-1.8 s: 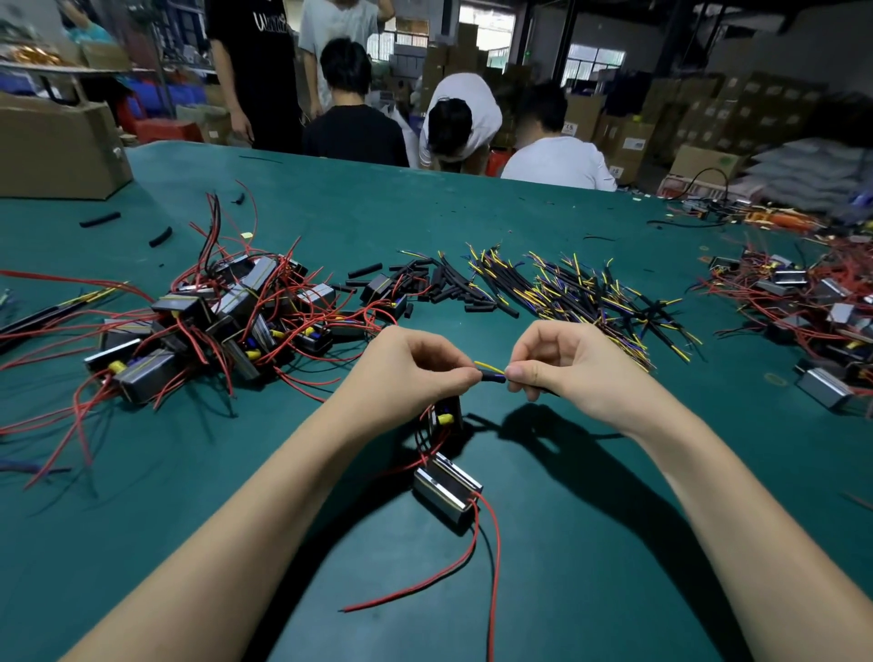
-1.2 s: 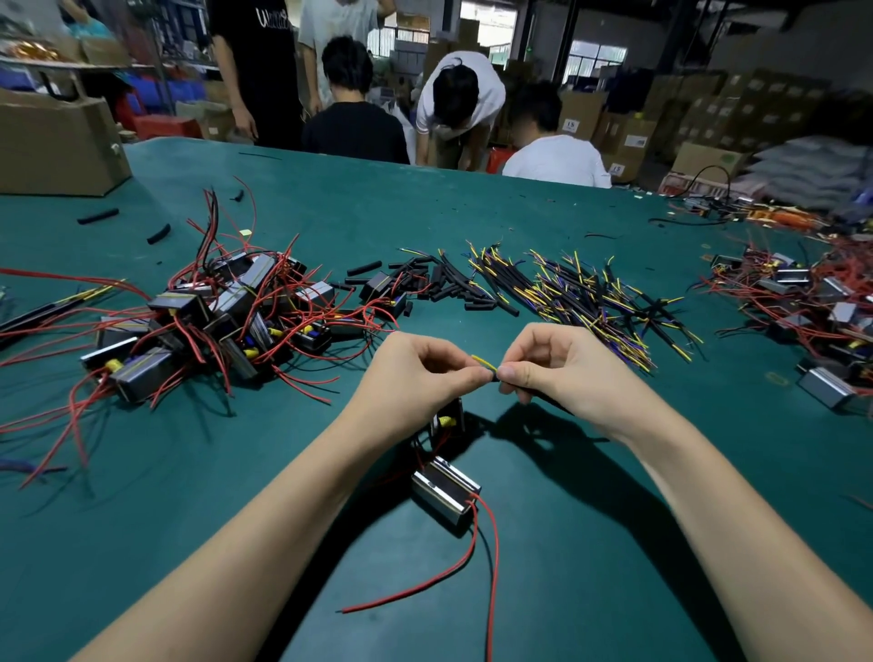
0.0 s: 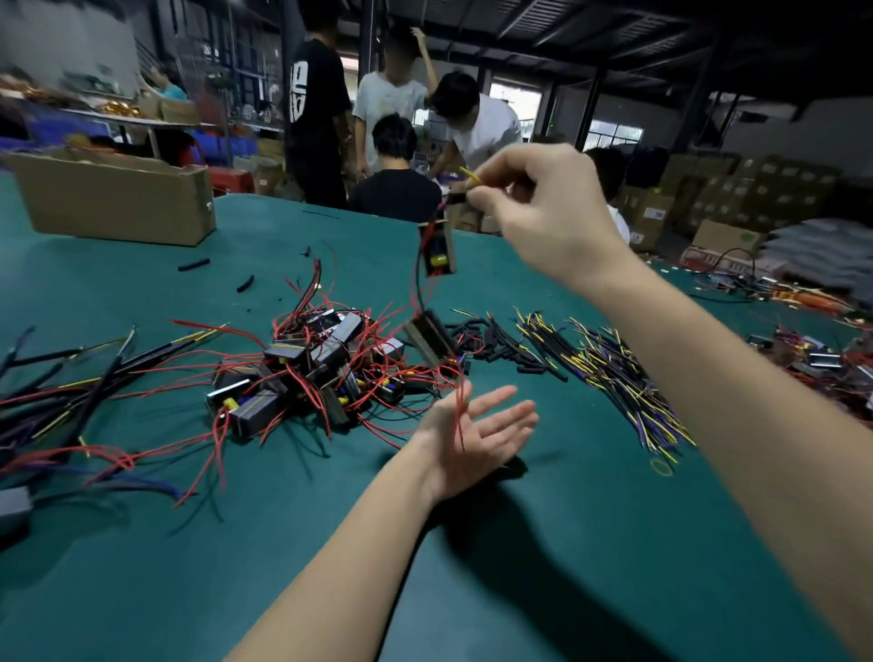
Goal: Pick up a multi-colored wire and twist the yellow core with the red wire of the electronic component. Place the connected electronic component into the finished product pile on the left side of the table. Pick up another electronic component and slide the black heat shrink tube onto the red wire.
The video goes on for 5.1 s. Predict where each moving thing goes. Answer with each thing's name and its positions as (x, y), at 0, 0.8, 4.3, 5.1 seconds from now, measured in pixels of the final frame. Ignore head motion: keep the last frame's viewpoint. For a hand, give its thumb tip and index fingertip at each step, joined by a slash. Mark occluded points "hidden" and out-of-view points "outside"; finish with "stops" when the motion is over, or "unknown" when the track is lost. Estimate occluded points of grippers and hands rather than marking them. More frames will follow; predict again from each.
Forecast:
paired electronic modules with red wires: (432, 314) (334, 295) (104, 481) (104, 481)
black-sleeved multi-colored wire: (468, 177) (390, 177) hidden hidden
paired electronic modules with red wires: hidden hidden (384, 210) (467, 434)
left hand: (477, 381)/(520, 394) (505, 392)/(528, 402) (483, 374)/(500, 364) (511, 348)/(540, 363)
right hand: (469, 190)/(466, 194) (393, 188)/(387, 191) (463, 145)/(456, 146) (513, 353)/(517, 361)

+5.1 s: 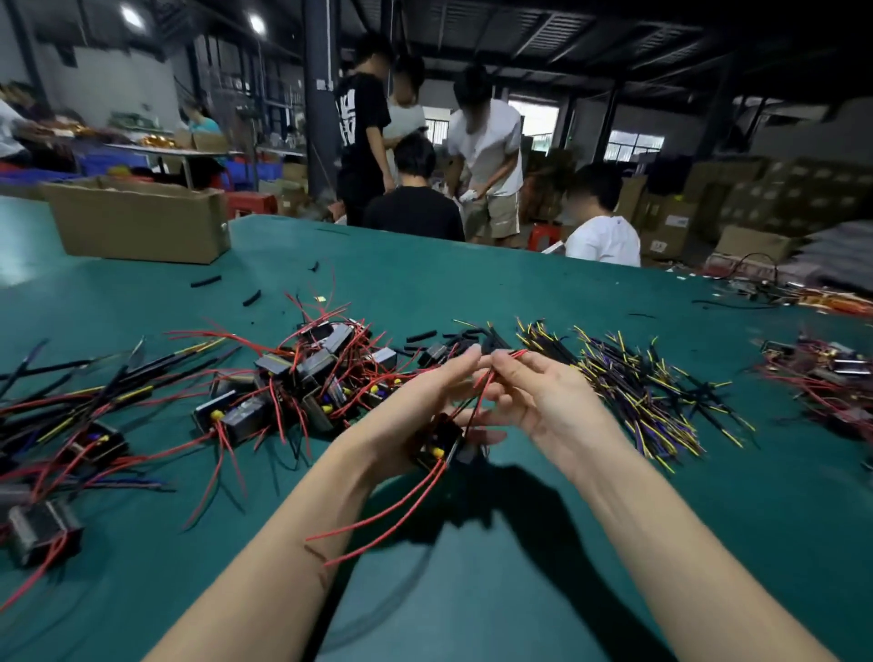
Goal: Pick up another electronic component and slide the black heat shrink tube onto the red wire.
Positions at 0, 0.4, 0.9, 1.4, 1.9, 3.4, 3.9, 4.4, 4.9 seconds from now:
paired electronic modules with red wires: (442, 440) (444, 469) (450, 474) (451, 447) (461, 441) (459, 464) (465, 462) (456, 465) (468, 466)
left hand: (484, 352)/(518, 368) (479, 393)/(493, 400) (498, 397)/(498, 388) (454, 355)/(460, 358) (473, 357)/(451, 372) (482, 391)/(472, 412) (487, 389)/(503, 407) (476, 388)/(480, 411) (484, 390)/(488, 409)
right hand: (490, 358)/(491, 365) (509, 380)/(505, 379) (509, 364)/(500, 373) (521, 365)/(514, 368) (544, 355)/(539, 368) (487, 376)/(487, 361) (503, 388)/(498, 394) (502, 397)/(501, 398) (588, 313)/(575, 320)

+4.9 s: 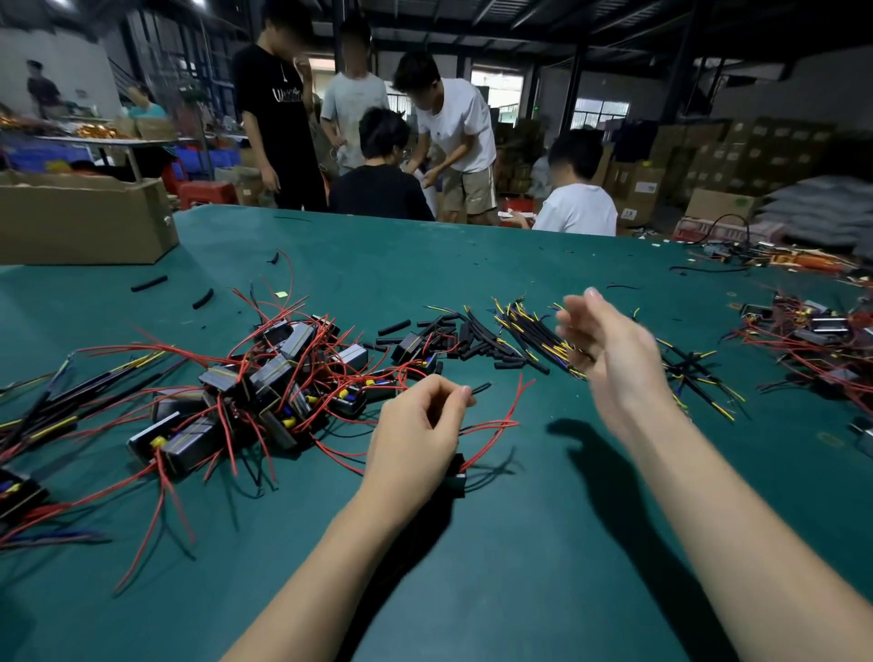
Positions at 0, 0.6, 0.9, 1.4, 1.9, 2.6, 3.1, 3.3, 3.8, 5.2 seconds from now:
black heat shrink tube: hidden hidden hidden hidden hidden hidden hidden hidden (526, 348) (487, 371)
left hand: (465, 387)/(470, 408) (452, 379)/(454, 390) (454, 386)/(462, 391) (451, 384)/(462, 385) (453, 383)/(460, 386) (453, 384)/(460, 387) (447, 383)/(457, 382) (450, 382)/(457, 382) (458, 386)/(462, 387) (462, 389)/(460, 368)
right hand: (573, 293)/(560, 302) (508, 358)/(503, 361) (519, 302)/(512, 303) (524, 345)/(521, 337) (487, 339)/(480, 339) (499, 355)/(496, 358) (481, 363)/(481, 366) (484, 361)/(490, 356) (521, 351)/(513, 340) (490, 368)/(483, 369)

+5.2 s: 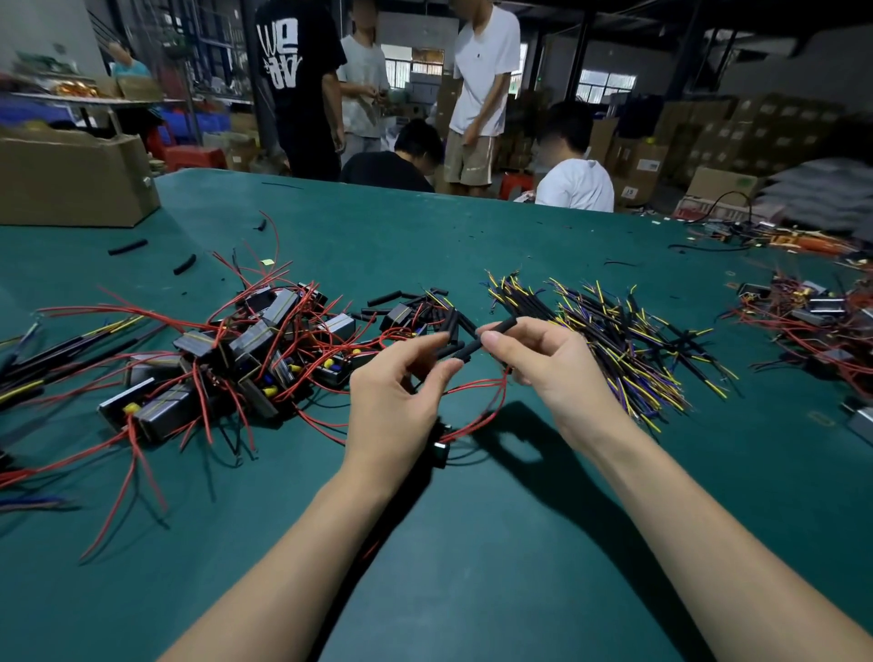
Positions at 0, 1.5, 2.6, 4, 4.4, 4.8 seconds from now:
paired electronic modules with red wires: (436, 445) (446, 445) (383, 439) (413, 444) stops
black heat shrink tube: (480, 341) (459, 357) hidden hidden hidden hidden
black heat shrink tube: hidden hidden hidden (502, 338) (483, 346) (444, 358)
left hand: (453, 359)/(451, 337) (493, 391)/(473, 347) (340, 327)/(339, 365) (432, 351)/(437, 354) (443, 355)/(445, 356) (432, 350)/(450, 359)
right hand: (483, 337)/(476, 339) (472, 321)/(468, 324) (413, 363)/(408, 358) (529, 323)/(520, 335) (511, 330)/(498, 342) (456, 350)/(448, 355)

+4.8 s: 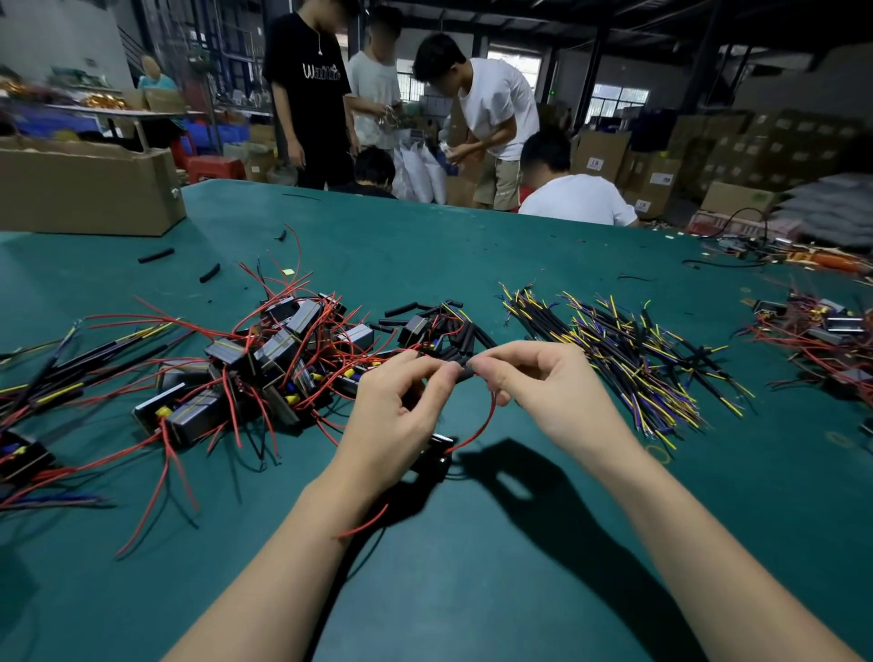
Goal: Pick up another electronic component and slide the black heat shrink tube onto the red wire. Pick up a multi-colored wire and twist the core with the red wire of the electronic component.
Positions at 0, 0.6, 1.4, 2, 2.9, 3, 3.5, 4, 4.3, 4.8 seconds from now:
black heat shrink tube: (464, 371) (471, 369) (463, 384) (456, 397) stops
left hand: (452, 363)/(469, 372) (454, 378)/(461, 376) (452, 394)/(442, 374) (453, 373)/(421, 338) (467, 387)/(466, 397) (467, 385)/(467, 395) (452, 355)/(460, 350) (437, 354)/(451, 365) stops
right hand: (476, 363)/(469, 368) (484, 360)/(483, 361) (485, 374)/(484, 375) (499, 367)/(496, 378) (598, 339)/(592, 339) (593, 338)/(591, 339) (576, 339)/(580, 344) (602, 322)/(594, 332) (606, 392)/(600, 399) (580, 338)/(571, 343)

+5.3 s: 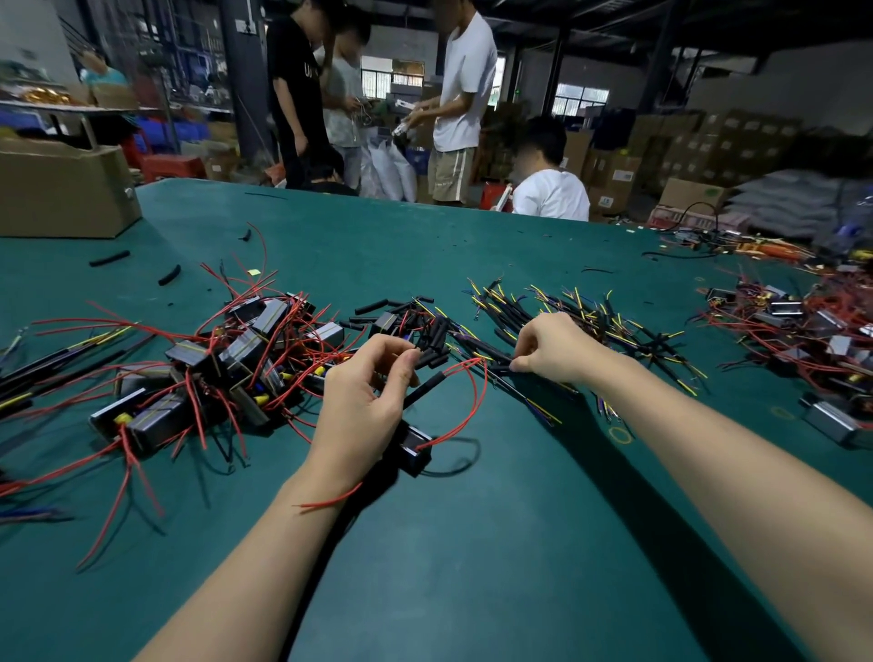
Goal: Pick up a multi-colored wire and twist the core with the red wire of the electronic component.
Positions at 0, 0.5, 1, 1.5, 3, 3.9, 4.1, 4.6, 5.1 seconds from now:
black heat shrink tube: (424, 388) (425, 387) (424, 388) (424, 385) (432, 394) (435, 387) (418, 394) (418, 400) (418, 407)
black-sleeved multi-colored wire: (516, 369) (535, 350) (477, 345) (471, 372) (454, 366) (464, 354) (481, 355) (468, 357) (478, 357)
left hand: (413, 351)/(418, 357) (411, 354)/(420, 349) (412, 350)/(421, 341) (426, 353)/(431, 357) (417, 337)/(423, 329) (438, 337)/(443, 351) (433, 341)/(443, 369) (445, 355)/(447, 354) (438, 350)/(448, 369)
right hand: (510, 365)/(516, 364) (526, 338)/(512, 332) (496, 357)/(489, 360) (489, 381)/(479, 363) (449, 346)/(447, 350) (451, 345)/(450, 347) (456, 345)/(455, 352) stops

